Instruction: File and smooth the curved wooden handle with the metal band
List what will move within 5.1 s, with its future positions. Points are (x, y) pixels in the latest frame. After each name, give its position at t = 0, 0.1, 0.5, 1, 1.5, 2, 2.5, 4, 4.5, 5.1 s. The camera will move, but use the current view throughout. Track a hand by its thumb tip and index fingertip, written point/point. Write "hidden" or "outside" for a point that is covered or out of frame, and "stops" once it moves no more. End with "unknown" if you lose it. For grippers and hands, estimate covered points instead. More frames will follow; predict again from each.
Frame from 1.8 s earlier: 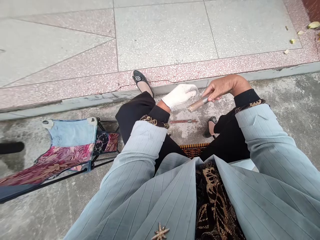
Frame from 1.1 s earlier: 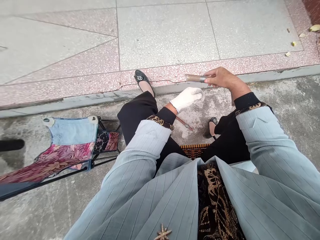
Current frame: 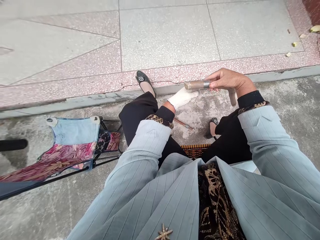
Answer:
curved wooden handle with metal band: (213, 85) (212, 82) (210, 81) (211, 97) (213, 87) (212, 83) (210, 101) (210, 92) (210, 99) (209, 73)
thin reddish-brown stick-like tool: (183, 124) (183, 123) (185, 123) (184, 121) (186, 116) (186, 127) (185, 130) (185, 130) (184, 127) (188, 130)
left hand: (202, 92)/(201, 96) (203, 94)/(202, 98) (201, 95)/(202, 99) (199, 95)/(199, 97) (202, 95)/(201, 100) (202, 100)/(200, 101) (197, 94)/(197, 94) (198, 95)/(198, 97) (195, 91)/(195, 94) (201, 94)/(201, 99)
right hand: (206, 87)/(201, 85) (205, 85)/(201, 83) (201, 83)/(203, 79) (208, 102)/(205, 101) (207, 89)/(201, 89) (207, 87)/(210, 88) (207, 106)/(210, 106) (205, 96)/(210, 97) (206, 103)/(208, 103) (200, 70)/(204, 78)

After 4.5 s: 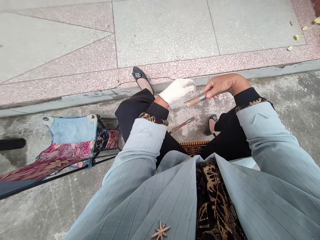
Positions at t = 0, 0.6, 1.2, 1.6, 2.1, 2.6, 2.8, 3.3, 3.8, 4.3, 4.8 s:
curved wooden handle with metal band: (208, 95) (208, 69) (203, 83) (197, 78) (193, 66) (195, 73) (193, 71) (191, 67) (194, 66) (198, 64) (195, 84)
thin reddish-brown stick-like tool: (182, 125) (186, 127) (187, 129) (183, 125) (183, 125) (183, 125) (183, 125) (183, 125) (183, 125) (183, 125) (186, 119)
left hand: (193, 88)/(193, 91) (200, 91)/(200, 96) (187, 84)/(188, 86) (180, 73)/(180, 77) (191, 84)/(189, 91) (194, 89)/(193, 94) (188, 87)/(188, 92) (185, 84)/(184, 89) unknown
right hand: (204, 100)/(207, 100) (198, 66)/(202, 74) (200, 88)/(201, 89) (194, 83)/(190, 84) (189, 68)/(192, 72) (189, 75)/(191, 78) (186, 72)/(187, 74) (186, 68)/(187, 70) (190, 66)/(190, 67) (194, 66)/(195, 68) (193, 88)/(193, 90)

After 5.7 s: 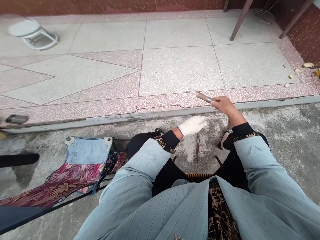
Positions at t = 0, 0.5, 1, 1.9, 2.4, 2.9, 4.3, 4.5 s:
curved wooden handle with metal band: (214, 101) (210, 115) (210, 105) (210, 118) (211, 109) (209, 124) (212, 119) (214, 105)
thin reddish-brown stick-like tool: (198, 147) (204, 145) (205, 145) (206, 144) (208, 145) (207, 145) (210, 140) (208, 138)
left hand: (206, 122)/(205, 124) (195, 112)/(196, 114) (200, 121)/(198, 123) (198, 118)/(198, 120) (202, 125)/(200, 128) (197, 118)/(197, 120) (201, 118)/(201, 121) (202, 116)/(202, 120)
right hand: (209, 103)/(211, 106) (208, 120)/(202, 119) (206, 107)/(205, 107) (208, 123)/(203, 122) (208, 112)/(208, 112) (208, 129)/(207, 129) (210, 123)/(204, 122) (210, 104)/(207, 104)

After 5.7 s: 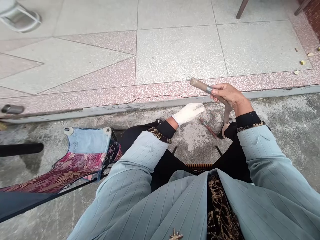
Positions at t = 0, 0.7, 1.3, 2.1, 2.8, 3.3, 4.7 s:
curved wooden handle with metal band: (214, 93) (211, 118) (216, 101) (213, 114) (215, 97) (212, 107) (211, 101)
thin reddish-brown stick-like tool: (208, 128) (210, 130) (207, 127) (208, 127) (203, 124) (202, 123) (201, 120)
left hand: (206, 108)/(204, 115) (204, 117)/(203, 121) (205, 110)/(204, 116) (204, 117)/(200, 120) (205, 110)/(203, 115) (200, 113)/(196, 115) (201, 112)/(198, 116)
right hand: (209, 93)/(206, 93) (210, 124)/(210, 124) (212, 104)/(207, 103) (211, 119)/(212, 119) (209, 97)/(211, 99) (207, 111)/(209, 111) (204, 102)/(207, 104)

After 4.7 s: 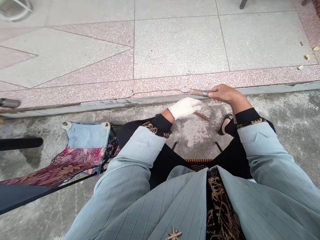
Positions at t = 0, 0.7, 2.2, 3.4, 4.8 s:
curved wooden handle with metal band: (211, 95) (211, 108) (212, 100) (211, 100) (212, 104)
right hand: (204, 96)/(207, 99) (208, 114)/(213, 114) (206, 103)/(209, 104) (207, 104)/(211, 104) (209, 108)/(211, 109)

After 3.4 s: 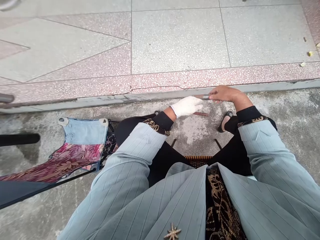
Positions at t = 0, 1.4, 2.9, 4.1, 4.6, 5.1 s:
curved wooden handle with metal band: (211, 97) (212, 100) (211, 111) (206, 110) (204, 109) (207, 101)
thin reddish-brown stick-like tool: (199, 113) (202, 110) hidden hidden hidden (193, 109)
left hand: (203, 106)/(199, 111) (202, 108)/(198, 112) (203, 109)/(201, 110) (198, 106)/(196, 108) (193, 105)/(194, 107) (196, 120)/(194, 123)
right hand: (207, 101)/(211, 101) (209, 105)/(211, 105) (210, 117)/(214, 116) (204, 116)/(208, 115) (202, 114)/(198, 112) (200, 103)/(201, 104)

